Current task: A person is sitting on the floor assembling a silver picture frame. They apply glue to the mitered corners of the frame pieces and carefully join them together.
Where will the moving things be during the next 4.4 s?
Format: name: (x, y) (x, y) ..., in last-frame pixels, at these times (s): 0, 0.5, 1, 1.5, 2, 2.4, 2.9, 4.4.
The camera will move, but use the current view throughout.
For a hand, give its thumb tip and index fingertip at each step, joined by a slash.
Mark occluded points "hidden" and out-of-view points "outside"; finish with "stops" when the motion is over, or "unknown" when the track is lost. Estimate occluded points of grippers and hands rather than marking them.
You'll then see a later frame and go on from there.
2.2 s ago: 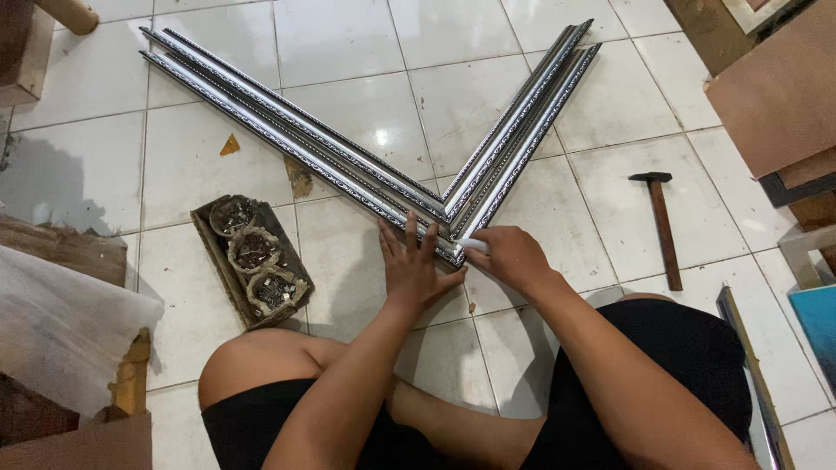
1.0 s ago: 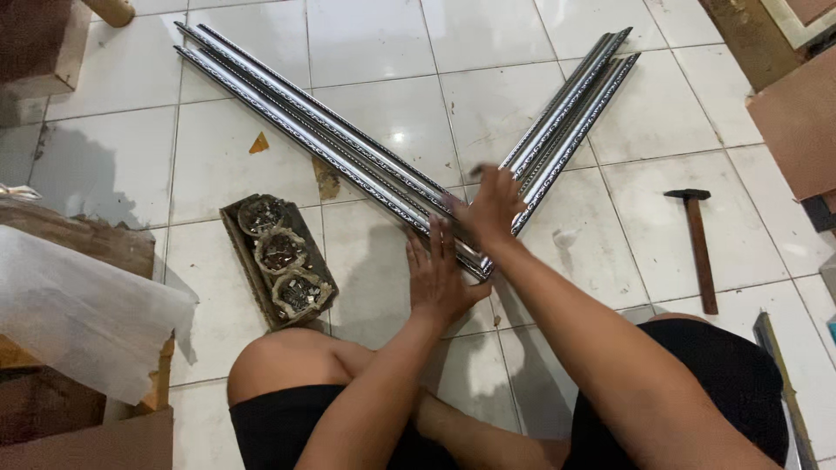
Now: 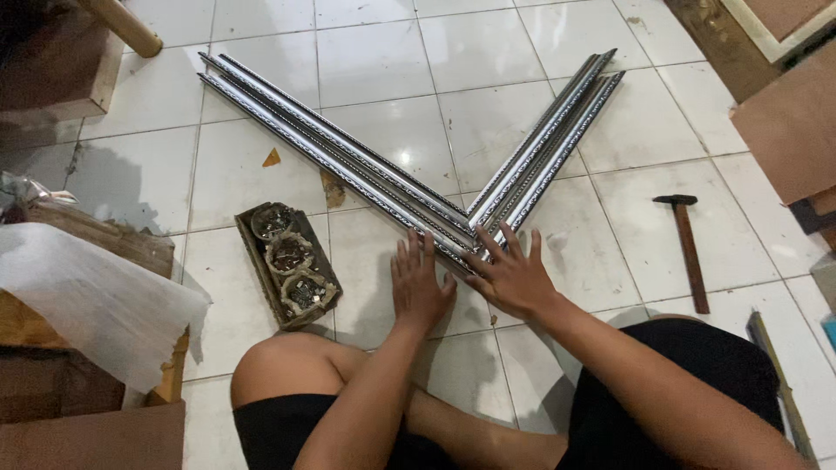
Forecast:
small white glue bottle: (558, 244) (558, 244) (558, 244) (558, 244) (558, 244) (558, 244) (563, 240) (503, 278)
left hand: (449, 277)/(428, 232) (440, 280)/(426, 232) (450, 285)/(438, 235) (482, 287)/(451, 237) (485, 289)/(455, 235) (485, 290)/(455, 235) (486, 295)/(457, 234) (490, 287)/(456, 234)
right hand: (464, 276)/(465, 255) (448, 166)/(455, 186) (461, 270)/(478, 255) (505, 238)/(506, 245) (490, 246)/(492, 241) (501, 252)/(503, 240) (540, 245)/(564, 232) (488, 280)/(496, 282)

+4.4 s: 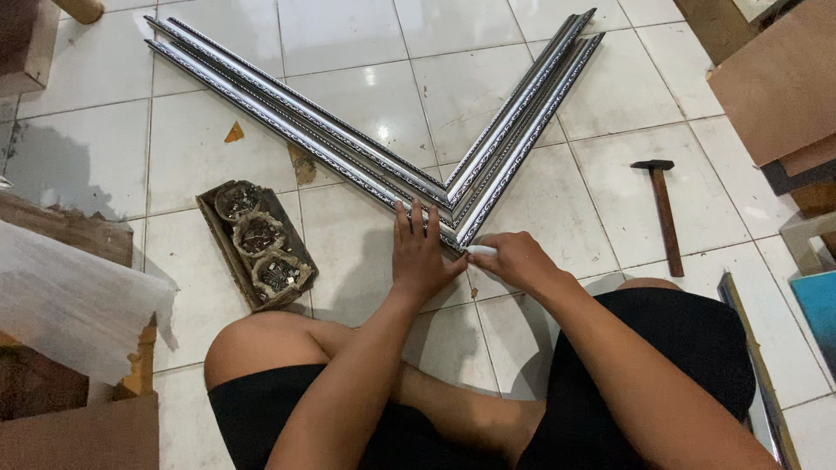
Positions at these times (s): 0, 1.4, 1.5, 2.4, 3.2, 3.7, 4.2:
small white glue bottle: (482, 251) (556, 210) (558, 211) (578, 197) stops
L-shaped silver frame half: (350, 174) (351, 174) (350, 176) (352, 172) (361, 170) (364, 155) (353, 132)
left hand: (470, 260)/(434, 207) (463, 267)/(422, 204) (462, 267)/(423, 204) (435, 244)/(417, 210) (449, 235)/(434, 218) (395, 172)/(388, 174) (400, 174)/(389, 155)
right hand: (468, 253)/(476, 256) (545, 217)/(566, 205) (546, 219)/(567, 207) (476, 221)/(473, 235) (491, 198)/(499, 212) (495, 172)/(491, 182) (492, 180)/(490, 174)

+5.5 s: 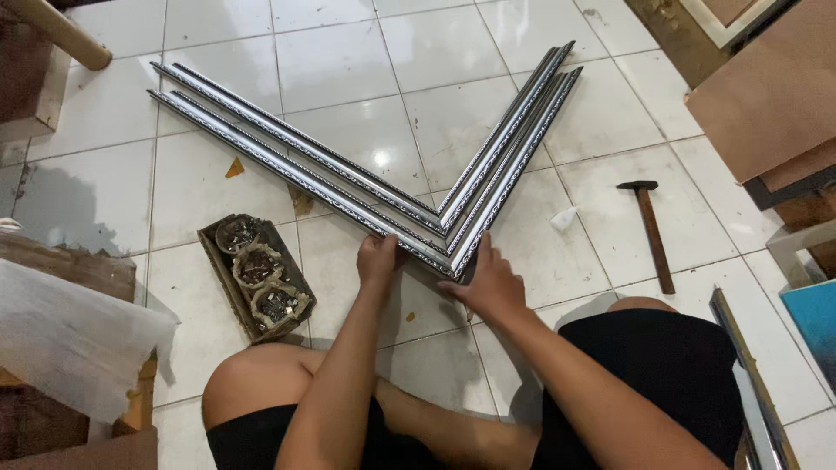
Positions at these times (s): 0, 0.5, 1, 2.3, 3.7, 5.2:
L-shaped silver frame half: (350, 209) (363, 209) (392, 194) outside (517, 111) (492, 71)
L-shaped silver frame half: (350, 174) (350, 174) (350, 174) (350, 174) (251, 142) (210, 110)
wooden tray with three nail cups: (257, 274) (257, 274) (257, 274) (257, 274) (212, 291) (177, 288)
left hand: (400, 236)/(389, 240) (356, 228)/(357, 189) (366, 215)/(357, 182) (594, 23)/(570, 23) (253, 272)/(275, 241) (334, 238)/(314, 213)
right hand: (434, 286)/(483, 236) (475, 283)/(477, 267) (504, 270)/(501, 255) (508, 160)/(583, 117) (479, 166)/(499, 128) (476, 163)/(490, 140)

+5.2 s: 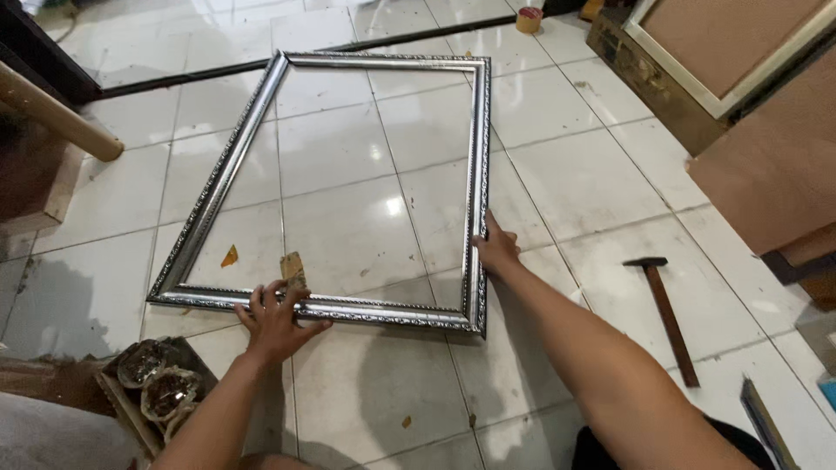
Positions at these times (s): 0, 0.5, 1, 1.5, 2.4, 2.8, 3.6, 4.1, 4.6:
small white glue bottle: hidden (587, 300) (518, 183) (351, 71) (369, 130) (537, 255) (542, 272) stops
L-shaped silver frame half: (479, 163) (507, 200) (507, 200) (507, 200) (507, 200) (507, 200) (480, 179) (486, 210) (488, 221)
L-shaped silver frame half: (209, 202) (210, 202) (210, 202) (210, 202) (210, 202) (214, 196) (209, 213) stops
left hand: (330, 323)/(309, 297) (532, 316)/(524, 285) (473, 207)/(489, 175) (336, 140)/(336, 56) (343, 146)/(360, 116) (428, 319)/(415, 279) (479, 357)/(449, 317) (482, 373)/(444, 336) (480, 373)/(445, 338)
right hand: (474, 237)/(488, 212) (557, 302)/(590, 308) (511, 179)/(521, 168) (360, 93)/(373, 72) (356, 149)/(375, 117) (527, 267)/(545, 247) (466, 303)/(485, 314) (466, 319)/(486, 328) (462, 327)/(485, 336)

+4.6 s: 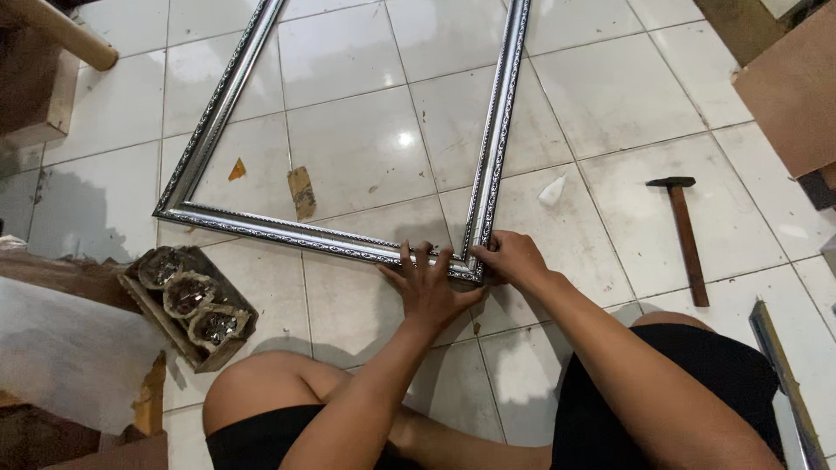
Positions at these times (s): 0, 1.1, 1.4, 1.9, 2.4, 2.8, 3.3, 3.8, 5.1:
L-shaped silver frame half: (500, 111) (503, 159) (481, 291) (441, 391) (454, 370) (492, 257) (495, 193) (509, 192) (498, 172)
L-shaped silver frame half: (205, 133) (207, 144) (187, 194) (339, 249) (313, 249) (203, 156) (209, 156) stops
left hand: (484, 291)/(450, 257) (489, 298)/(447, 264) (480, 297)/(444, 251) (463, 304)/(440, 255) (464, 308)/(447, 268) (460, 296)/(449, 259) (460, 300)/(451, 269) (466, 294)/(452, 270) (467, 306)/(498, 228)
right hand: (467, 247)/(491, 257) (464, 248)/(487, 260) (470, 247)/(490, 256) (474, 260)/(493, 265) (475, 260)/(494, 265) (480, 237)/(503, 242) (480, 246)/(496, 255) (481, 245)/(498, 254) (486, 250)/(500, 258)

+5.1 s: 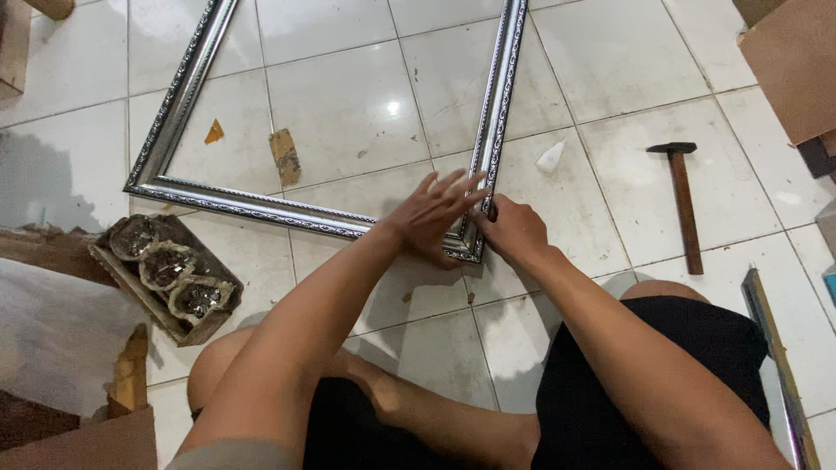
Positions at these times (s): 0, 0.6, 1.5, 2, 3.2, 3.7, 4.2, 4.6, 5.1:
small white glue bottle: (550, 158) (550, 158) (550, 158) (550, 158) (550, 158) (550, 158) (556, 154) (525, 222) (503, 259)
L-shaped silver frame half: (500, 91) (499, 87) (496, 87) (496, 88) (493, 83) (495, 82) (498, 67) (494, 87) (489, 94)
L-shaped silver frame half: (176, 111) (176, 107) (172, 115) (172, 115) (169, 113) (176, 110) (178, 100) (173, 113) (166, 125)
left hand: (457, 269)/(491, 188) (454, 272)/(499, 214) (464, 269)/(499, 209) (463, 268)/(502, 207) (469, 268)/(494, 216) stops
right hand: (478, 211)/(492, 220) (481, 225)/(481, 244) (477, 224)/(490, 245) (478, 222)/(487, 242) (476, 224)/(487, 248) (499, 221)/(499, 243) (529, 157)/(555, 167) (508, 238)/(526, 230) (489, 270)/(497, 267)

